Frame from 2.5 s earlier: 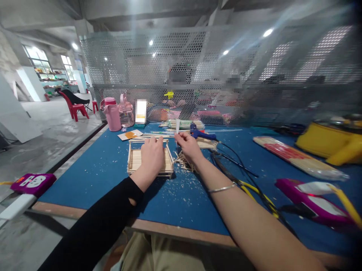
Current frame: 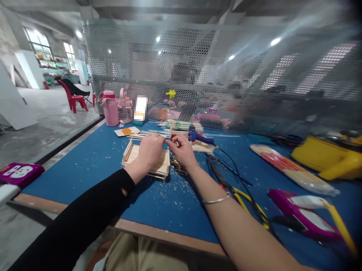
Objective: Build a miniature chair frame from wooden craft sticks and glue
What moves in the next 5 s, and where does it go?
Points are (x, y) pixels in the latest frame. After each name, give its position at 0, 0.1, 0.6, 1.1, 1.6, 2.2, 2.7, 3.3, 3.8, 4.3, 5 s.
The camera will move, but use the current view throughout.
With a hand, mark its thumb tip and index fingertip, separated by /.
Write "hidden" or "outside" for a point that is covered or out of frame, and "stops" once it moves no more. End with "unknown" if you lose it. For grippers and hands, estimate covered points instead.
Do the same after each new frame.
wooden craft-stick chair frame: (147, 159) (146, 158) (147, 158) (145, 157) (147, 147) (155, 150) (154, 147) (139, 149) (139, 147) stops
gray-white sandpaper strip: (171, 131) (169, 128) (185, 127) (181, 127) (184, 126) (184, 126) (183, 127) (176, 129) (162, 131) (169, 132) (170, 134)
left hand: (161, 140)/(161, 143) (161, 140)/(161, 143) (126, 123)/(129, 122) (132, 131)/(132, 136) (140, 152)/(138, 150) (151, 154)/(152, 157) (148, 158)/(147, 159) (152, 149)/(154, 145) (158, 144)/(156, 146) stops
right hand: (165, 137)/(171, 143) (166, 137)/(171, 142) (180, 132)/(179, 135) (176, 134)/(176, 137) (178, 132)/(179, 137) (178, 133)/(180, 139) (177, 133)/(179, 140) (170, 137)/(174, 143) (160, 140)/(159, 145) (167, 135)/(161, 140) (161, 151)/(161, 149)

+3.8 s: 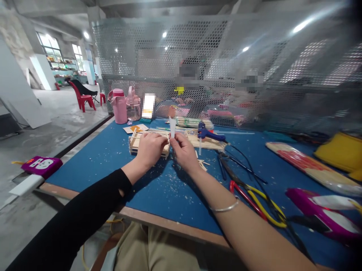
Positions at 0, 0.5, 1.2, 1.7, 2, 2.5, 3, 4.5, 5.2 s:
gray-white sandpaper strip: (173, 128) (179, 129) (180, 132) (178, 127) (177, 128) (174, 130) (171, 126) (176, 128) (174, 126)
left hand: (167, 142)/(166, 144) (168, 141)/(166, 143) (167, 143)/(167, 144) (161, 152)/(161, 152) (171, 153)/(171, 151) (168, 149)/(174, 140) stops
right hand: (170, 137)/(168, 142) (177, 132)/(170, 137) (171, 148)/(171, 146) (177, 144)/(173, 148) (180, 147)/(174, 148) (180, 146)/(174, 145) (181, 142)/(173, 141) stops

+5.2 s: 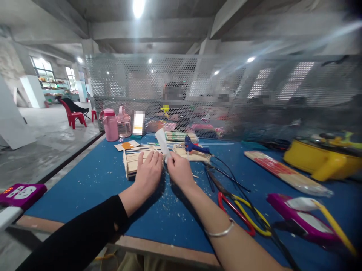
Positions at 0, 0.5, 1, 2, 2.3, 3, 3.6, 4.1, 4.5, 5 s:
gray-white sandpaper strip: (162, 142) (161, 145) (162, 141) (162, 138) (168, 137) (172, 143) (173, 145) (172, 151) (175, 150) (180, 144)

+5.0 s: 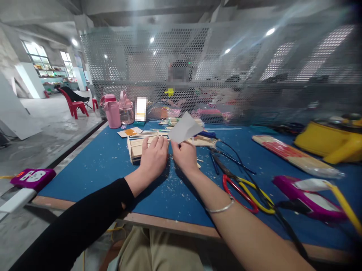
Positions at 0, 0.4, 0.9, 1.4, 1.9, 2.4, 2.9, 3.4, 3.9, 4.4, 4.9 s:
gray-white sandpaper strip: (184, 129) (181, 129) (179, 129) (194, 125) (201, 126) (201, 126) (195, 131) (198, 133) (202, 135) (198, 129) (181, 133)
left hand: (164, 150)/(166, 140) (164, 150)/(166, 140) (164, 151)/(167, 140) (165, 149)/(168, 139) (167, 141)/(169, 144) (140, 125)/(143, 120) (137, 146)/(133, 154) (133, 139)/(134, 146) (122, 137)/(125, 142) (170, 144)/(171, 147) (166, 146)/(166, 145)
right hand: (172, 141)/(170, 145) (172, 142)/(169, 149) (172, 143)/(169, 148) (180, 141)/(177, 146) (183, 138)/(179, 144) (182, 138)/(179, 145) (174, 137)/(174, 140) (176, 135)/(178, 140) (181, 138)/(181, 143) (179, 138)/(177, 148) (171, 141)/(168, 149)

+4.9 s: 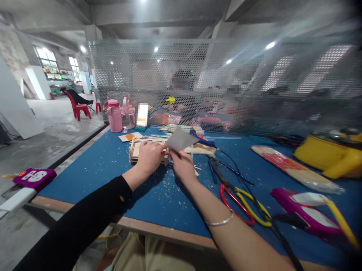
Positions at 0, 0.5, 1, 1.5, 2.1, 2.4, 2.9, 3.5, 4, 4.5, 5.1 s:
gray-white sandpaper strip: (180, 140) (181, 150) (179, 151) (178, 151) (181, 150) (180, 150) (181, 150) (179, 149) (178, 148) (179, 147) (181, 146)

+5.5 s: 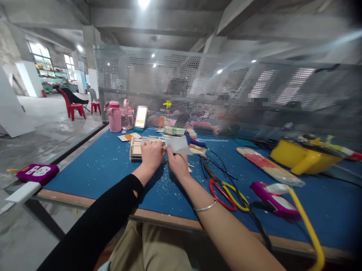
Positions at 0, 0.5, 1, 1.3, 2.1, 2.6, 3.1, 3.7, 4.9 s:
gray-white sandpaper strip: (177, 145) (177, 144) (177, 146) (175, 146) (175, 144) (174, 146) (176, 144) (191, 141) (166, 138)
right hand: (169, 147)/(165, 151) (169, 147)/(164, 152) (168, 149)/(164, 155) (168, 149)/(164, 153) (168, 148)/(164, 155) (169, 147)/(164, 150) (168, 147)/(164, 154) (183, 147)/(177, 152) (168, 149)/(163, 145)

